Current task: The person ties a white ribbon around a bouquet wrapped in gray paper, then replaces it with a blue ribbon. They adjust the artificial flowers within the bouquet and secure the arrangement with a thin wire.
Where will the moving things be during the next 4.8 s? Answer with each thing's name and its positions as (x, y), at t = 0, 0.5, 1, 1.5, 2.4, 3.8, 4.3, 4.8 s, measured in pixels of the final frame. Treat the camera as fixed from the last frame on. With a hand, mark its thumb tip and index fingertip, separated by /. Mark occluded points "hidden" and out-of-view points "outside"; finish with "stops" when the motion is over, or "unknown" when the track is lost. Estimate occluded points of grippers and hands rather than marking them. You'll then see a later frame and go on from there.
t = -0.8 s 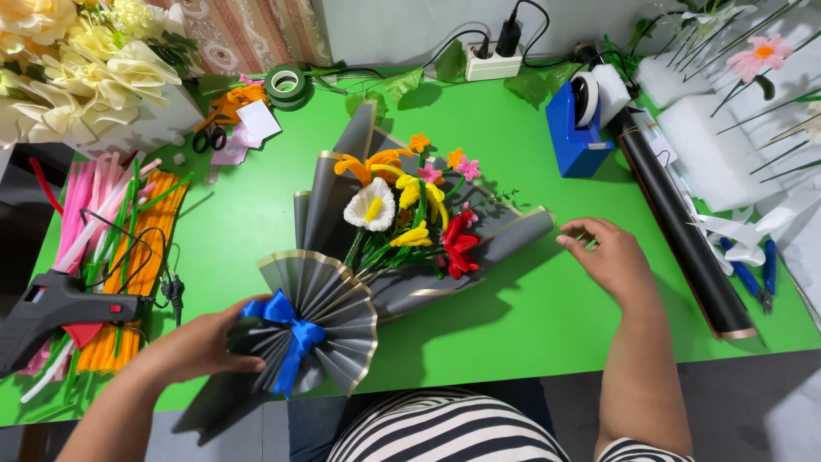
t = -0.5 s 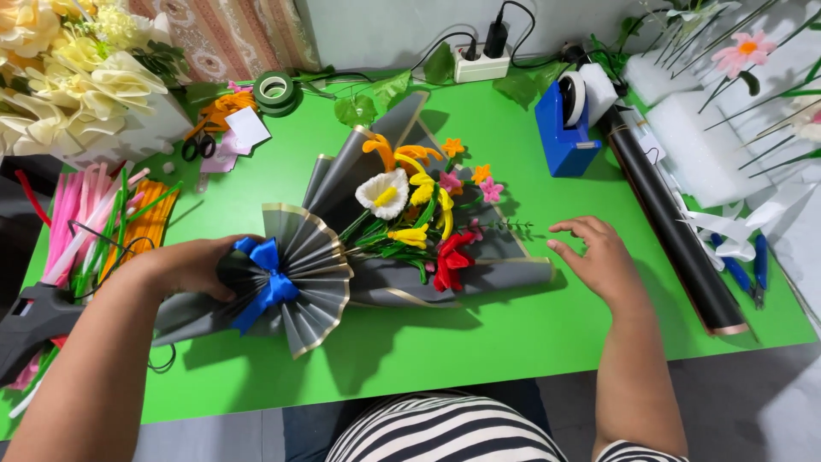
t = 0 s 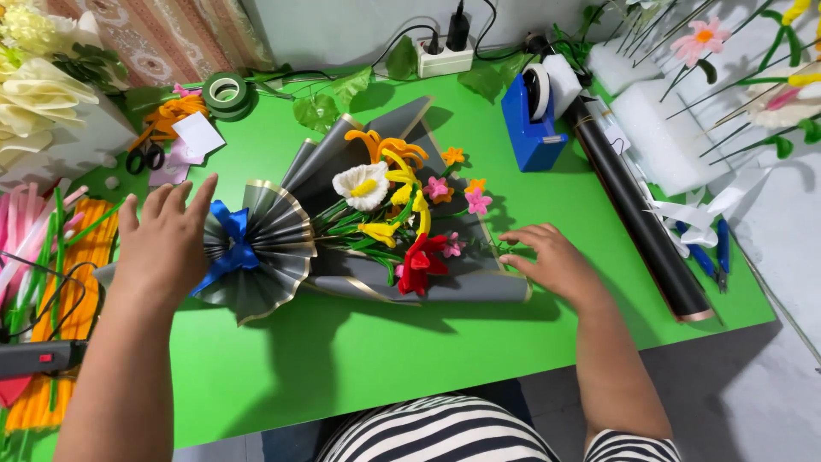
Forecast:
gray-wrapped flower bouquet with blue bow: (340, 231) (332, 231) (348, 246) (366, 273) (336, 195) (375, 213) stops
heart-shaped wire pick with pink card: (620, 146) (620, 146) (620, 146) (620, 146) (620, 146) (620, 146) (640, 123) (709, 27)
left hand: (180, 240)/(210, 177) (218, 236)/(213, 197) (259, 268)/(245, 240) (292, 338)/(294, 306) (317, 319)/(302, 302) (379, 276)/(386, 250) (370, 271)/(380, 250) (317, 221)/(321, 210)
right hand: (503, 261)/(501, 239) (524, 295)/(524, 287) (422, 371)/(403, 349) (388, 379)/(373, 358) (424, 278)/(401, 279) (643, 181)/(640, 182) (662, 169)/(660, 172) (693, 93)/(694, 94)

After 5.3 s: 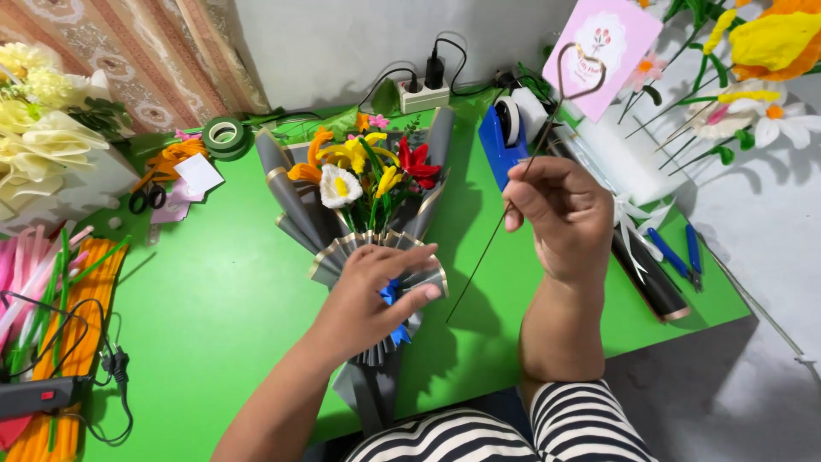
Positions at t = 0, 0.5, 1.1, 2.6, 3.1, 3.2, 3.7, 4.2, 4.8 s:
gray-wrapped flower bouquet with blue bow: (363, 228) (363, 228) (363, 228) (342, 247) (340, 248) (340, 248) (340, 249) stops
heart-shaped wire pick with pink card: (568, 90) (580, 51) (637, 70) (471, 108) (479, 104) (476, 106) (469, 112) (463, 121) (462, 124)
left hand: (436, 294)/(436, 249) (427, 298)/(425, 289) (372, 369)/(386, 341) (310, 280)/(314, 271) (289, 264)/(250, 256) (280, 261)/(251, 264) (290, 276)/(278, 279) (291, 295)/(285, 272) (290, 301)/(284, 273)
right hand: (516, 186)/(520, 171) (538, 135)/(537, 125) (572, 104)/(574, 102) (445, 155)/(447, 146) (452, 152)/(453, 142) (449, 154)/(450, 143) (446, 157)/(447, 148) (441, 162)/(442, 155) (439, 165)/(440, 162)

